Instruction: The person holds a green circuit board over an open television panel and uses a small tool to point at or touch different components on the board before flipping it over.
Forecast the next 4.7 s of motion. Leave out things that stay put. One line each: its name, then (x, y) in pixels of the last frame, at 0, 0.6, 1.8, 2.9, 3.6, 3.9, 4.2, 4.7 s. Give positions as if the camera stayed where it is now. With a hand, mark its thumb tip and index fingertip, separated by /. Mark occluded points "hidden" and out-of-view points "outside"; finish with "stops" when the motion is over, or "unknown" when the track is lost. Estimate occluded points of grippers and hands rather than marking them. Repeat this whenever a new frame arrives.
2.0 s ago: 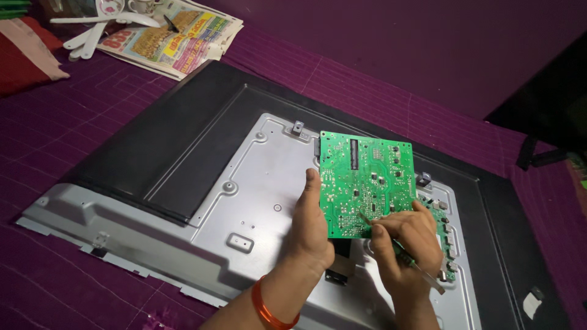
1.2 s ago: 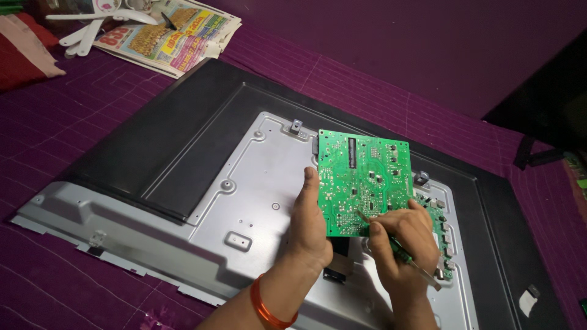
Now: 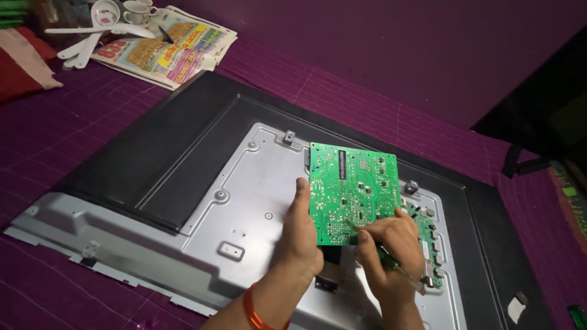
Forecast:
right hand: (361, 232)/(363, 233) (371, 232)/(372, 233) (363, 231)/(365, 230) (370, 225)/(369, 231) (369, 224)/(368, 229) (369, 225)/(367, 228) (368, 226)/(366, 229) (374, 226)/(372, 231)

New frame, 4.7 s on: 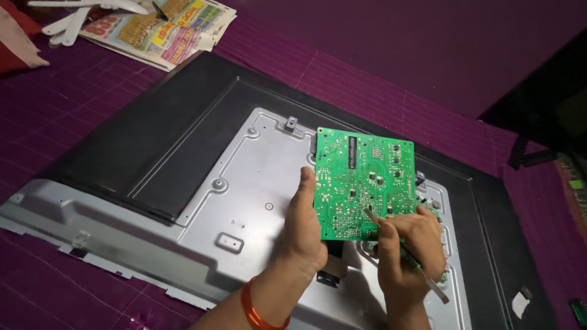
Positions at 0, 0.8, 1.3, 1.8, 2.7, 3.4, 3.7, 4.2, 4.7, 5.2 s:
green-handled metal pry tool: (406, 255) (400, 253) (402, 254) (400, 254) (401, 246) (395, 246) (396, 245) (402, 240) (396, 235) (416, 248)
right hand: (385, 220)/(382, 225) (377, 219)/(376, 221) (378, 219)/(377, 224) (377, 221)/(376, 225) (376, 221)/(378, 217) (376, 230)/(375, 220) (374, 227)/(373, 216) (382, 224)/(393, 220) (374, 221)/(384, 219) (397, 224)/(405, 227)

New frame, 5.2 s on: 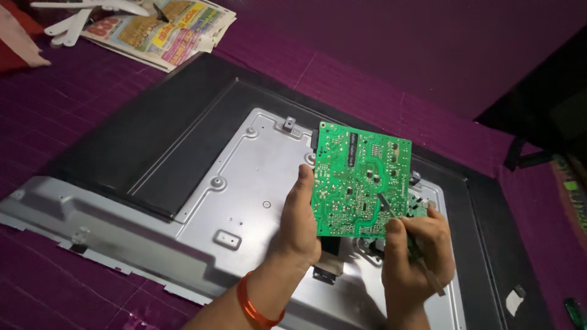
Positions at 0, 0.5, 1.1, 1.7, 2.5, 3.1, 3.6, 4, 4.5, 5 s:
green circuit board: (361, 182) (364, 181) (362, 181) (341, 168) (362, 158) (137, 286) (173, 259) (534, 131) (539, 119) (398, 183)
green-handled metal pry tool: (412, 244) (400, 240) (407, 248) (399, 262) (429, 208) (248, 272) (320, 238) (373, 232) (424, 225) (463, 220)
left hand: (299, 168)/(332, 158) (300, 169)/(333, 159) (299, 168)/(333, 158) (279, 158)/(311, 148) (268, 146)/(325, 145) (314, 223)/(346, 235) (309, 256)/(340, 277) (276, 174)/(298, 189) (365, 178)/(377, 162) (324, 165)/(355, 173)
right hand: (394, 221)/(402, 224) (381, 218)/(386, 222) (387, 222)/(394, 228) (377, 229)/(384, 217) (422, 179)/(421, 170) (220, 258)/(217, 243) (292, 223)/(284, 203) outside outside (454, 200)/(455, 194)

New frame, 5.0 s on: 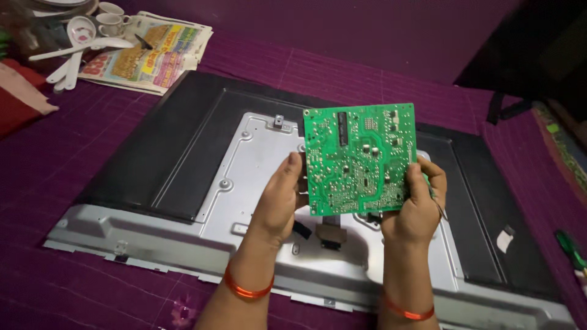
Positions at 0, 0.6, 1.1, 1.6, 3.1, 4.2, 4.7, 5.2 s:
green circuit board: (361, 159) (328, 158) (331, 159) (333, 157) (331, 162) stops
green-handled metal pry tool: (427, 183) (426, 191) (374, 191) (374, 189) (377, 192) (369, 190) stops
left hand: (289, 154)/(321, 157) (274, 153)/(299, 143) (293, 156)/(306, 149) (285, 153)/(304, 148) (281, 153)/(303, 149) stops
right hand: (417, 166)/(417, 161) (461, 192)/(423, 165) (364, 182)/(369, 170) (363, 184)/(366, 176) (368, 179)/(366, 175) (361, 179)/(362, 173) stops

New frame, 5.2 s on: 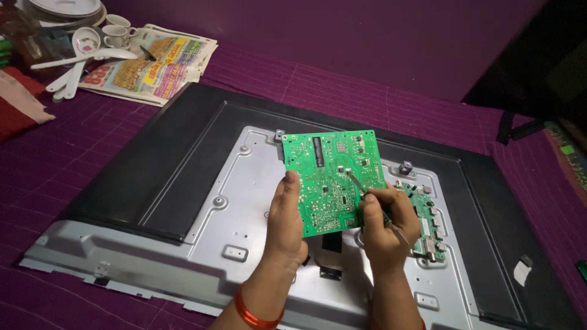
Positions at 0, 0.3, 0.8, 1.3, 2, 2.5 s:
right hand: (371, 198)/(369, 194) (370, 197)/(370, 193) (359, 199)/(361, 191) (364, 201)/(364, 192) (368, 197)/(368, 192) (371, 197)/(370, 189)

